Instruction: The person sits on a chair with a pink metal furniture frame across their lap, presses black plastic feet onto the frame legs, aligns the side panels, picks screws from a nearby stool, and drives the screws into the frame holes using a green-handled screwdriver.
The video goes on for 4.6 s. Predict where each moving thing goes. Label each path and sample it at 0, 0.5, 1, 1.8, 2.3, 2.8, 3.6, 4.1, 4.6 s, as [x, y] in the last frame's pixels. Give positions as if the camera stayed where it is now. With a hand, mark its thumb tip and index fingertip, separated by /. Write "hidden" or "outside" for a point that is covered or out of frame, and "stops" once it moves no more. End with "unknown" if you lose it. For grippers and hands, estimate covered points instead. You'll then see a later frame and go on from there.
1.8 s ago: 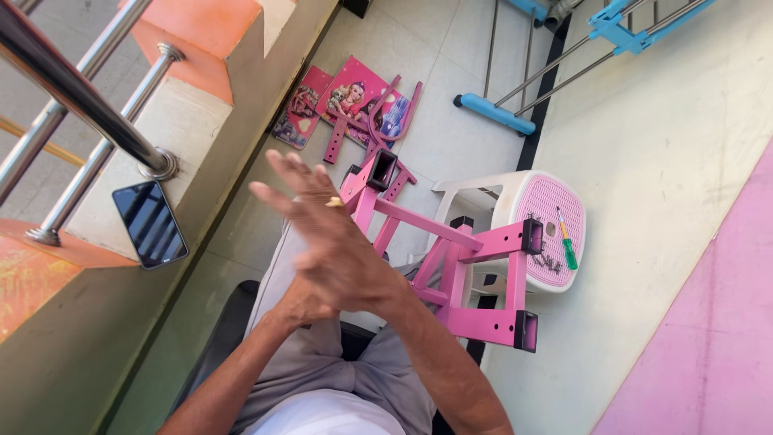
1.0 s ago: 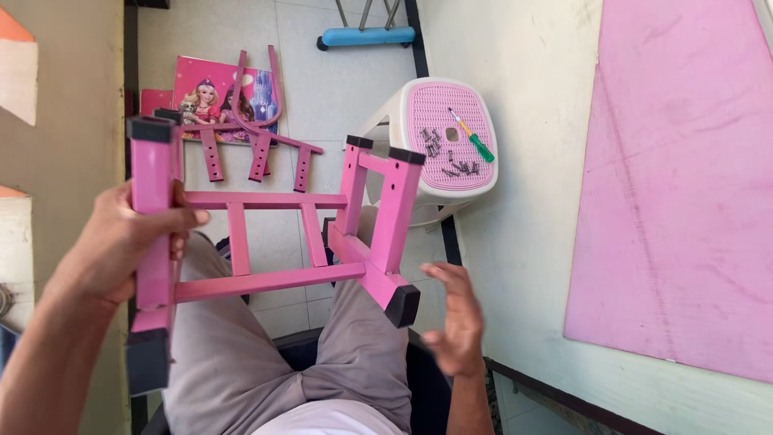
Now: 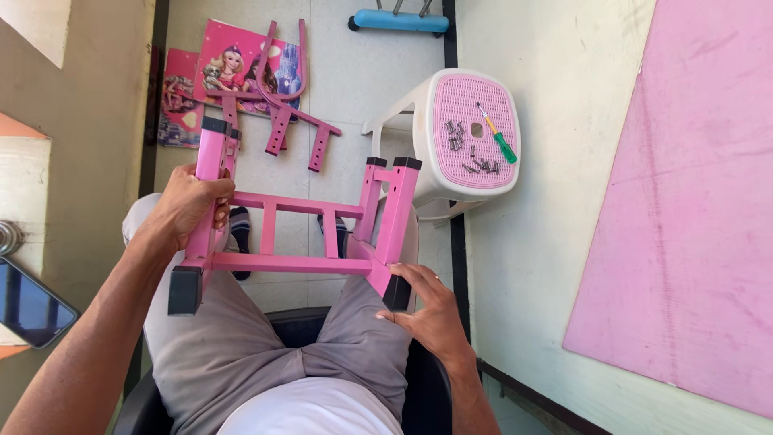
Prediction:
black plastic foot cap: [185, 290] [195, 280] [203, 278] [210, 300] [296, 294] [293, 256] [280, 265] [240, 290] [210, 286]
left hand: [234, 191]/[224, 189] [240, 185]/[234, 185] [246, 185]/[243, 186] [262, 190]/[263, 192] [252, 186]/[253, 185] [253, 184]/[248, 197] [253, 183]/[249, 195] [255, 184]/[257, 191] [251, 186]/[254, 190]
right hand: [377, 319]/[392, 267] [379, 315]/[382, 271] [384, 318]/[389, 277] [201, 323]/[205, 273] [321, 300]/[279, 269] [285, 268]/[309, 233] [296, 272]/[273, 248] [225, 318]/[246, 258] [197, 318]/[216, 261]

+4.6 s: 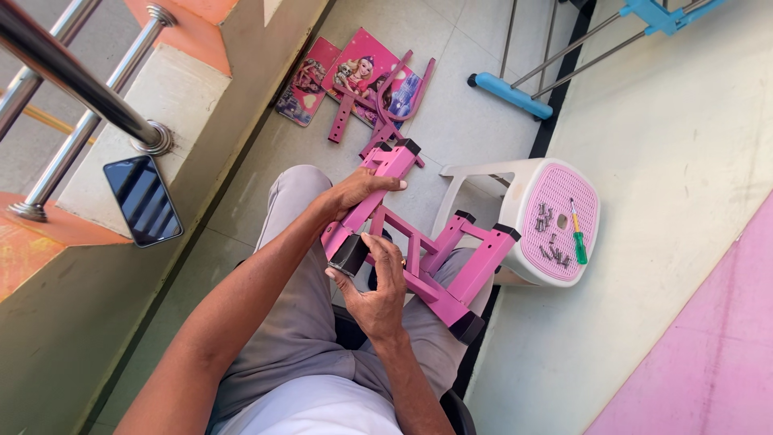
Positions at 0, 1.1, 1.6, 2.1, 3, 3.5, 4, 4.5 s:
pink metal furniture frame: [411, 244] [407, 241] [406, 243] [404, 241] [411, 240] [415, 242] [427, 235] [434, 227]
black plastic foot cap: [349, 254] [347, 257] [344, 257] [342, 254] [345, 250] [347, 245] [343, 264] [303, 277]
left hand: [403, 185]/[394, 188] [402, 187]/[389, 195] [401, 187]/[390, 194] [401, 185]/[391, 191] [405, 186]/[395, 190] [411, 185]/[394, 189] [401, 193]/[394, 190] [318, 166]/[324, 181]
right hand: [326, 275]/[364, 236] [327, 282]/[360, 239] [326, 273]/[363, 241] [322, 269]/[358, 235] [368, 341]/[410, 287] [445, 308]/[480, 291] [509, 325]/[505, 305] [539, 305]/[512, 260]

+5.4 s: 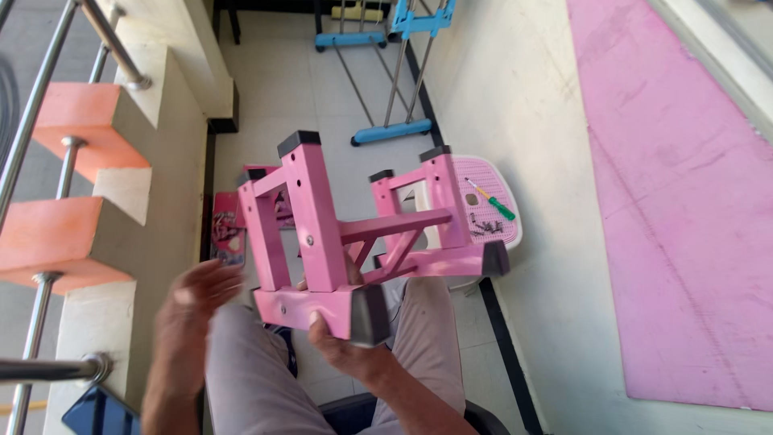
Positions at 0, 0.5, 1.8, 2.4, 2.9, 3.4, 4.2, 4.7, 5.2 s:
pink metal furniture frame: [368, 236] [345, 302] [322, 302] [323, 302] [321, 301] [324, 301] [321, 297] [320, 298] [313, 302]
black plastic foot cap: [495, 257] [444, 333] [402, 302] [402, 299] [401, 297] [401, 304] [400, 297] [450, 276] [449, 298]
black plastic foot cap: [370, 314] [273, 390] [246, 347] [245, 345] [244, 342] [244, 349] [245, 343] [246, 340] [235, 345]
left hand: [185, 291]/[213, 265] [284, 305]/[274, 287] [254, 290]/[259, 301] [254, 286]/[260, 299] [252, 284]/[259, 297] [253, 288]/[259, 295] [251, 283]/[257, 289] [252, 282]/[258, 293] [211, 308]/[228, 294]
right hand: [312, 319]/[314, 279] [266, 382]/[281, 323] [393, 323]/[405, 278] [395, 318]/[404, 279] [390, 304]/[405, 295] [389, 309]/[402, 311] [377, 290]/[386, 281] [455, 269]/[441, 259] [474, 281]/[439, 281]

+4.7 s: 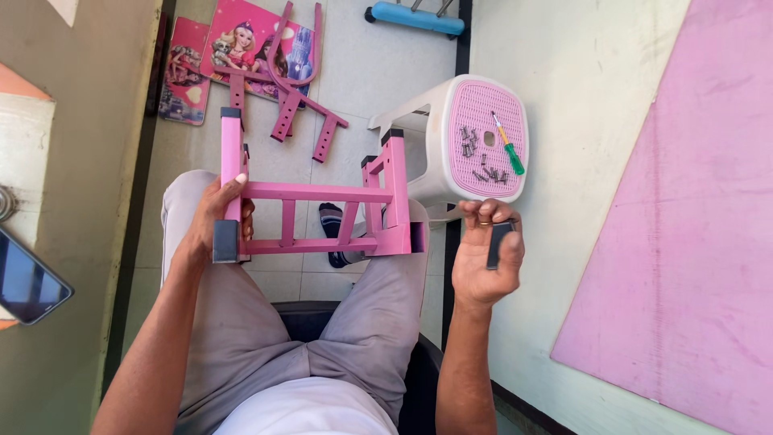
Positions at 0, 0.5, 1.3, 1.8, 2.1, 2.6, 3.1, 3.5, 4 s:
black plastic foot cap: [499, 244] [474, 258] [470, 263] [486, 274] [481, 275] [471, 273] [432, 239] [432, 239] [479, 253]
left hand: [242, 174]/[245, 186] [187, 195]/[208, 179] [375, 262]/[393, 244] [399, 263]/[419, 236] [358, 229]/[348, 214] [370, 262]/[352, 212] [407, 270]/[398, 220] [416, 271]/[408, 225] [421, 268]/[410, 232]
right hand: [511, 239]/[492, 220] [508, 249]/[468, 236] [487, 258]/[462, 237] [502, 271]/[477, 250] [499, 270]/[474, 250] [503, 277]/[460, 251] [439, 234]/[416, 218] [453, 240]/[416, 221] [511, 244]/[476, 230]

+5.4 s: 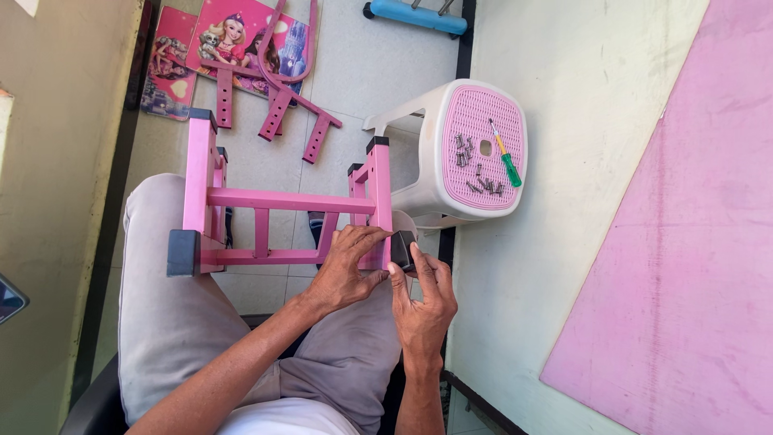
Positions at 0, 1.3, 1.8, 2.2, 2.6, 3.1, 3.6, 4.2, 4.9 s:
pink metal furniture frame: [292, 215] [287, 215] [284, 215] [281, 216] [279, 216] [279, 216] [280, 216] [280, 220] [275, 227]
black plastic foot cap: [403, 249] [398, 249] [396, 249] [393, 250] [393, 249] [389, 250] [393, 249] [390, 252] [385, 259]
right hand: [389, 268]/[412, 244] [389, 275]/[407, 242] [387, 275]/[405, 240] [387, 276]/[403, 240] [388, 276]/[402, 239] [385, 277]/[399, 244] [392, 273]/[404, 249] [390, 273]/[400, 254] [417, 205]/[418, 235]

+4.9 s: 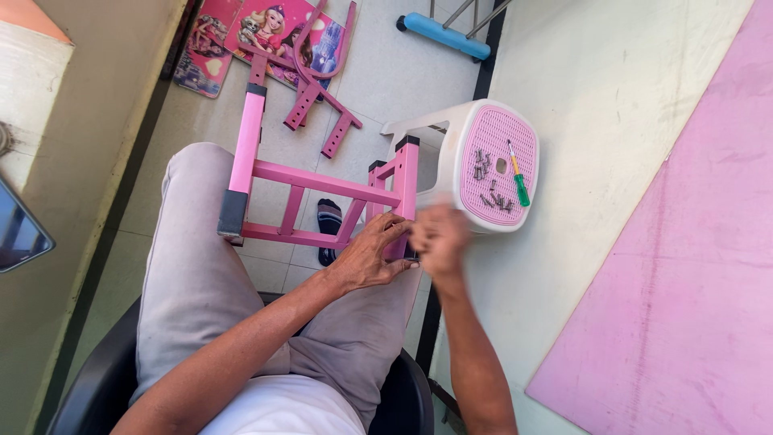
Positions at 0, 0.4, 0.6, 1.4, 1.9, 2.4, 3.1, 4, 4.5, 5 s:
pink metal furniture frame: [322, 198] [322, 206] [324, 211] [339, 209] [338, 202] [339, 199] [343, 198] [302, 171] [338, 206] [331, 207]
black plastic foot cap: [416, 244] [415, 246] [415, 247] [413, 250] [414, 244] [409, 239] [414, 238] [403, 224] [420, 239] [420, 243]
black plastic foot cap: [233, 214] [241, 213] [236, 222] [247, 217] [248, 220] [246, 215] [252, 212] [255, 229] [321, 253] [333, 250]
left hand: [410, 268]/[412, 226] [393, 268]/[393, 227] [309, 275]/[299, 265] [257, 244]/[247, 209] [257, 237]/[251, 204] [259, 240]/[253, 203] [266, 237]/[257, 203] [281, 237]/[249, 188] [272, 235]/[248, 190] [263, 232]/[247, 189]
right hand: [451, 199]/[448, 228] [399, 232]/[396, 252] [273, 260]/[292, 204] [227, 222]/[233, 201] [234, 221]/[231, 205] [223, 218]/[235, 189] [220, 215]/[240, 187] [236, 232]/[256, 219] [336, 240]/[313, 232] [360, 237]/[329, 234]

